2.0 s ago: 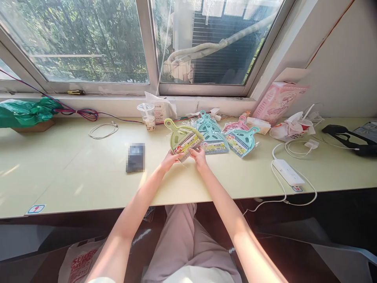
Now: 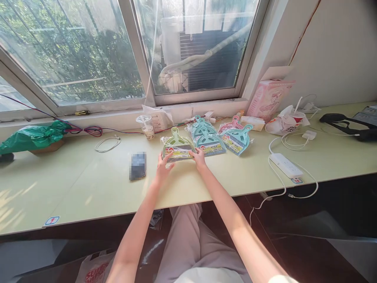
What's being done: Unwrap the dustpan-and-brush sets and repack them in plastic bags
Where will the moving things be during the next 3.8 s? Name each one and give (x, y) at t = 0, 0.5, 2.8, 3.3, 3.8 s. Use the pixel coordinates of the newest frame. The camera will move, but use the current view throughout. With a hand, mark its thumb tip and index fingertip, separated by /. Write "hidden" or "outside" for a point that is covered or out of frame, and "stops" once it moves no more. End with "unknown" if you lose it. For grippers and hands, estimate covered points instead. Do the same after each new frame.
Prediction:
green dustpan: (177, 145) (195, 143) (211, 147) stops
green hand brush: (178, 148) (195, 147) (211, 150) stops
yellow label card of the green set: (178, 153) (195, 154) (212, 156) stops
clear plastic bag of the green set: (177, 148) (195, 147) (211, 150) stops
left hand: (176, 164)/(173, 153) (185, 154)/(180, 149) unknown
right hand: (189, 151)/(191, 148) (207, 152)/(209, 149) (194, 185)/(190, 186) (232, 155)/(234, 152) (226, 151)/(228, 151)

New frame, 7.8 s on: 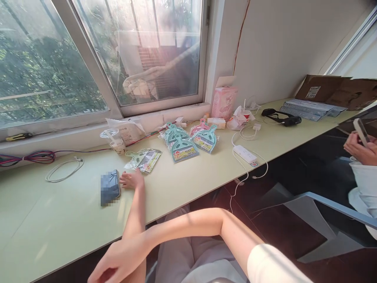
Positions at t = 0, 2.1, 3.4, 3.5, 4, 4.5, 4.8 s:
green dustpan: (143, 160) (143, 163) (137, 167) (145, 180) (152, 184) (141, 173) (149, 173)
green hand brush: (145, 160) (146, 164) (182, 173) (188, 174) (196, 177) (166, 186) (149, 175)
yellow label card of the green set: (150, 162) (154, 165) (154, 179) hidden hidden hidden hidden
clear plastic bag of the green set: (143, 160) (52, 214) (57, 209) stops
left hand: (137, 169)/(125, 173) (95, 181)/(79, 180) (115, 165)/(124, 168) (129, 170)/(133, 177) (139, 181)/(138, 182) (130, 163)/(134, 163) (141, 166)/(142, 161)
right hand: outside (157, 161)/(158, 159) (173, 166)/(178, 168) (181, 167)/(186, 168) (195, 167)/(193, 165) (165, 172)/(164, 171) (151, 163)/(151, 162)

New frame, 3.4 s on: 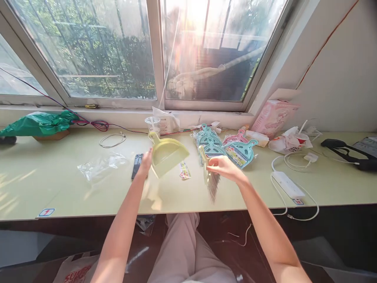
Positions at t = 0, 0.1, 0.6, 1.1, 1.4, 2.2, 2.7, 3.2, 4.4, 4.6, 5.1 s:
green dustpan: (167, 154) (170, 168) (175, 174) (168, 161) (174, 163) (176, 164) (161, 143) (164, 147) (174, 148) stops
green hand brush: (210, 175) (214, 178) (219, 185) (188, 182) (174, 165) (176, 167) (164, 145) (166, 149) (176, 149) stops
yellow label card of the green set: (184, 171) hidden hidden hidden hidden hidden hidden (180, 166) (182, 151) stops
left hand: (152, 146)/(157, 151) (161, 154)/(162, 162) (166, 167)/(164, 167) (164, 148)/(165, 149) (172, 154)/(173, 150) (172, 156)/(172, 154) (155, 149)/(159, 147) (160, 152)/(161, 151) (174, 151)/(172, 146) (177, 154)/(173, 147) (176, 153)/(175, 148)
right hand: (206, 165)/(210, 169) (211, 169)/(216, 172) (223, 174)/(220, 171) (193, 167)/(193, 166) (181, 154)/(181, 153) (175, 153)/(178, 151) (176, 164)/(176, 160) (180, 163)/(181, 160) (186, 148)/(185, 150) stops

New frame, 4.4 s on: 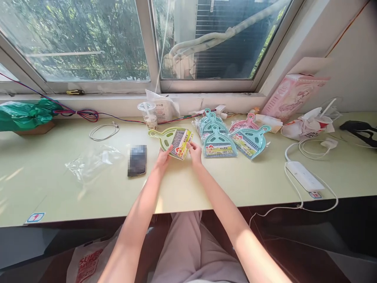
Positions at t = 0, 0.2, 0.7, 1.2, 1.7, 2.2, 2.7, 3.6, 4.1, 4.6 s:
clear plastic bag of the green set: (93, 164) (93, 164) (93, 164) (93, 164) (93, 164) (93, 164) (94, 166) (137, 139) (154, 125) hidden
left hand: (173, 145)/(171, 138) (177, 149)/(172, 139) (176, 147)/(174, 140) (181, 152)/(177, 143) (180, 155)/(176, 142) (175, 155)/(171, 145) (89, 181)/(87, 177) (132, 140)/(133, 142) (154, 139)/(156, 135) unknown
right hand: (187, 141)/(186, 143) (186, 142)/(187, 144) (186, 142)/(189, 142) (191, 140)/(201, 136) (186, 143)/(185, 144) (179, 152)/(181, 148) (181, 151)/(184, 148) (182, 153)/(183, 149) (177, 152)/(180, 149) (183, 147)/(185, 145)

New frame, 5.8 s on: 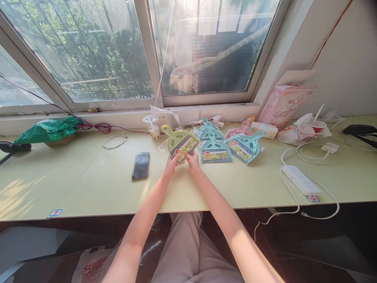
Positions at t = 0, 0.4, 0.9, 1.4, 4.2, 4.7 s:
green dustpan: (180, 142) (166, 148) (168, 158) (170, 155) (119, 166) (116, 164)
green hand brush: (182, 144) (167, 150) (169, 160) (171, 157) (122, 165) (119, 163)
yellow label card of the green set: (186, 148) (169, 153) (170, 163) (173, 162) (127, 167) (124, 164)
clear plastic bag of the green set: (180, 141) (166, 150) (168, 159) (170, 157) (118, 168) (115, 166)
left hand: (182, 154)/(180, 150) (164, 156)/(164, 153) (165, 164)/(165, 157) (162, 164)/(159, 153) (121, 168)/(119, 174) (125, 164)/(121, 167)
right hand: (183, 152)/(185, 150) (185, 153)/(185, 149) (179, 157)/(180, 157) (180, 159)/(179, 153) unknown

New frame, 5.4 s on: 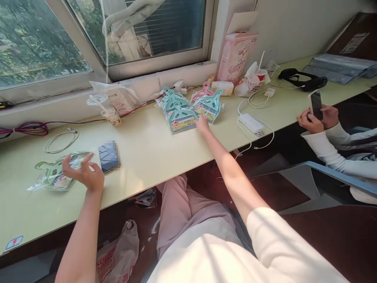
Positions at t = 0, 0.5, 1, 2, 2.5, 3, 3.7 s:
teal dustpan-and-brush set: (181, 117) (161, 125) (140, 127) (147, 127) (145, 133) (147, 134) (139, 132)
yellow label card of the teal set: (184, 124) (165, 133) (146, 133) (156, 132) (155, 134) (157, 134) (170, 135)
clear plastic bag of the teal set: (182, 119) (162, 128) (141, 129) (147, 130) (63, 138) (65, 170) (58, 170)
left hand: (91, 165)/(93, 153) (152, 127)/(155, 126) (129, 129)/(131, 128) (133, 130)/(135, 126) (47, 152)/(56, 147) (36, 168)/(15, 174) (124, 133)/(126, 130)
right hand: (194, 120)/(196, 117) (179, 124)/(176, 119) (156, 134)/(158, 137) (156, 131)/(159, 129) (155, 133)/(155, 130) (156, 135)/(156, 131) (170, 132)/(166, 125)

